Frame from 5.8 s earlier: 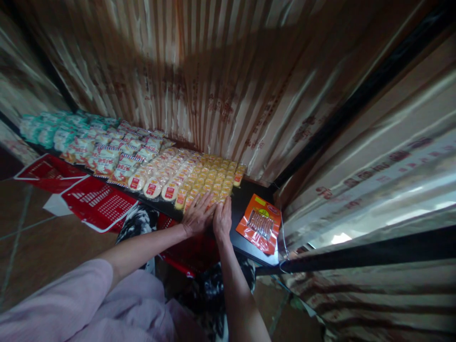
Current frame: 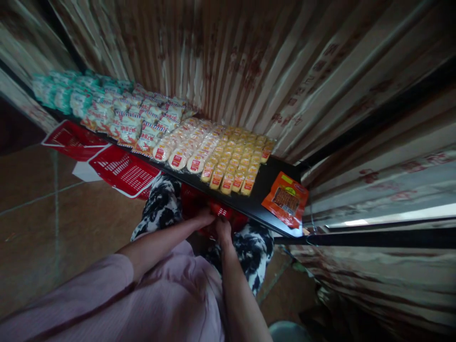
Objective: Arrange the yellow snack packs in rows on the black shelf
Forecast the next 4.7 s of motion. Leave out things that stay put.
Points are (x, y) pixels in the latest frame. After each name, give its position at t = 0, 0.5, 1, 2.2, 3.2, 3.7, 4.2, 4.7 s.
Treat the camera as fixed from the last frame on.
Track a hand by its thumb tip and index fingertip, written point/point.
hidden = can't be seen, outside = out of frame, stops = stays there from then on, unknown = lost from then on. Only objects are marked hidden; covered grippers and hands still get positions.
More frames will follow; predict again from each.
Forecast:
yellow snack pack with red label: hidden (223, 217) (235, 218) (259, 222) (263, 219) (269, 209) (276, 202) (275, 197)
left hand: (216, 218)/(218, 219) (220, 221)/(223, 219) (229, 228)/(233, 217) (246, 231)/(259, 224) (254, 227)/(256, 216) (261, 221)/(259, 210) (267, 215)/(268, 205) (265, 212)/(269, 203)

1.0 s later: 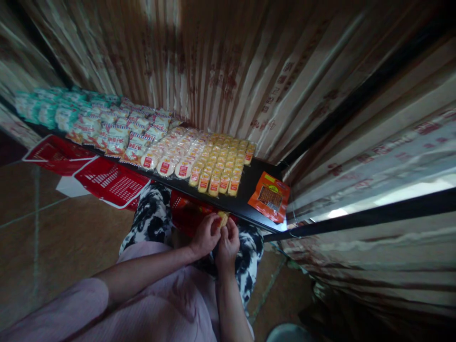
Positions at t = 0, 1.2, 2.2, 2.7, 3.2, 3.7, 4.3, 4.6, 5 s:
yellow snack pack with red label: (223, 219) (246, 220) (249, 217) (254, 207) (259, 199) (258, 195) (256, 195) (257, 197) (255, 199)
left hand: (218, 229)/(221, 218) (233, 230)/(245, 221) (241, 225)/(242, 214) (248, 219)/(245, 208) (251, 212)/(252, 203) (250, 210)/(253, 201) (254, 202)/(257, 202) (256, 203)/(257, 204) (251, 208)/(251, 202)
right hand: (225, 225)/(228, 219) (248, 226)/(248, 221) (260, 221)/(259, 215) (256, 217)/(253, 213) (261, 210)/(257, 205) (263, 205)/(258, 201) (259, 205)/(257, 203) (261, 208)/(258, 206) (258, 206)/(254, 205)

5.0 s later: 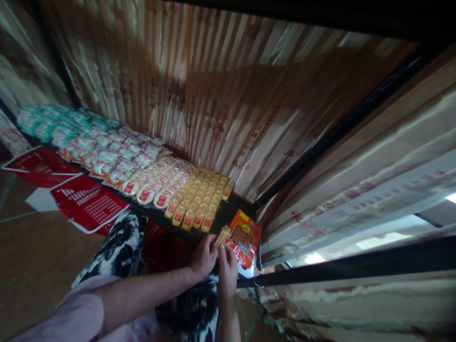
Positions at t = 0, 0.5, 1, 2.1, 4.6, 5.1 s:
yellow snack pack with red label: (222, 237) (224, 229) (225, 222) (228, 207) (226, 197) (226, 198)
left hand: (217, 246)/(218, 239) (215, 244)/(221, 232) (219, 239)/(223, 228) (229, 218)/(233, 218) unknown
right hand: (222, 246)/(220, 244) (224, 236)/(224, 234) (224, 228)/(223, 228) (231, 212)/(227, 212) (230, 204)/(228, 204) (230, 207)/(228, 201)

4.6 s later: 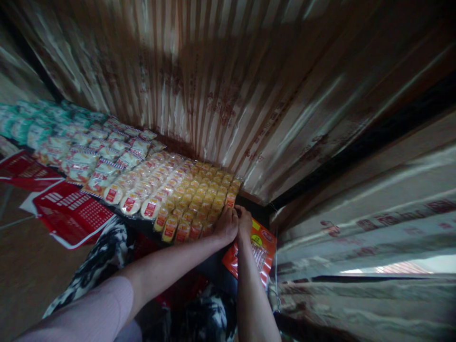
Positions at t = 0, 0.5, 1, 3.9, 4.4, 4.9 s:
right hand: (235, 209)/(233, 208) (235, 213)/(233, 204) (231, 232)/(229, 219) unknown

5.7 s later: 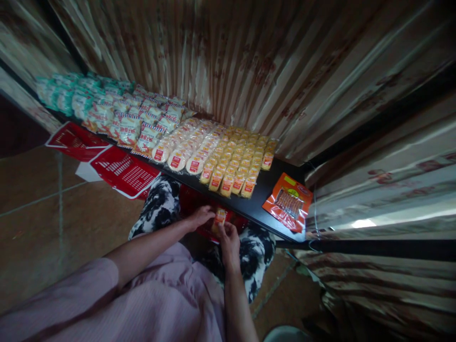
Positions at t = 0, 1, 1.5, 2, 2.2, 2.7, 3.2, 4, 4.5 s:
yellow snack pack with red label: (219, 220) (256, 214) (271, 208) (273, 196) (273, 192) (277, 184) (276, 180) (280, 181) (276, 181)
left hand: (215, 217)/(218, 215) (240, 221)/(250, 218) (257, 217)/(264, 211) (267, 208)/(272, 198) (269, 207)/(273, 197) (276, 200)/(282, 197) (278, 196)/(283, 193) (277, 189)/(275, 187) (274, 189)/(274, 184)
right hand: (221, 223)/(222, 223) (257, 219)/(258, 218) (273, 215)/(273, 212) (277, 202)/(276, 200) (276, 200)/(274, 197) (280, 191)/(277, 189) (280, 188)/(276, 186) (288, 194)/(281, 190) (288, 189)/(280, 188)

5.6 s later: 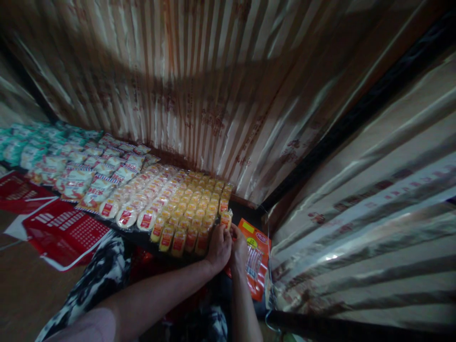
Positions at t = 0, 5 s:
yellow snack pack with red label: (226, 220) (216, 216)
left hand: (226, 232)/(230, 229) (175, 313)/(183, 302)
right hand: (226, 230)/(224, 223) (180, 301)/(177, 285)

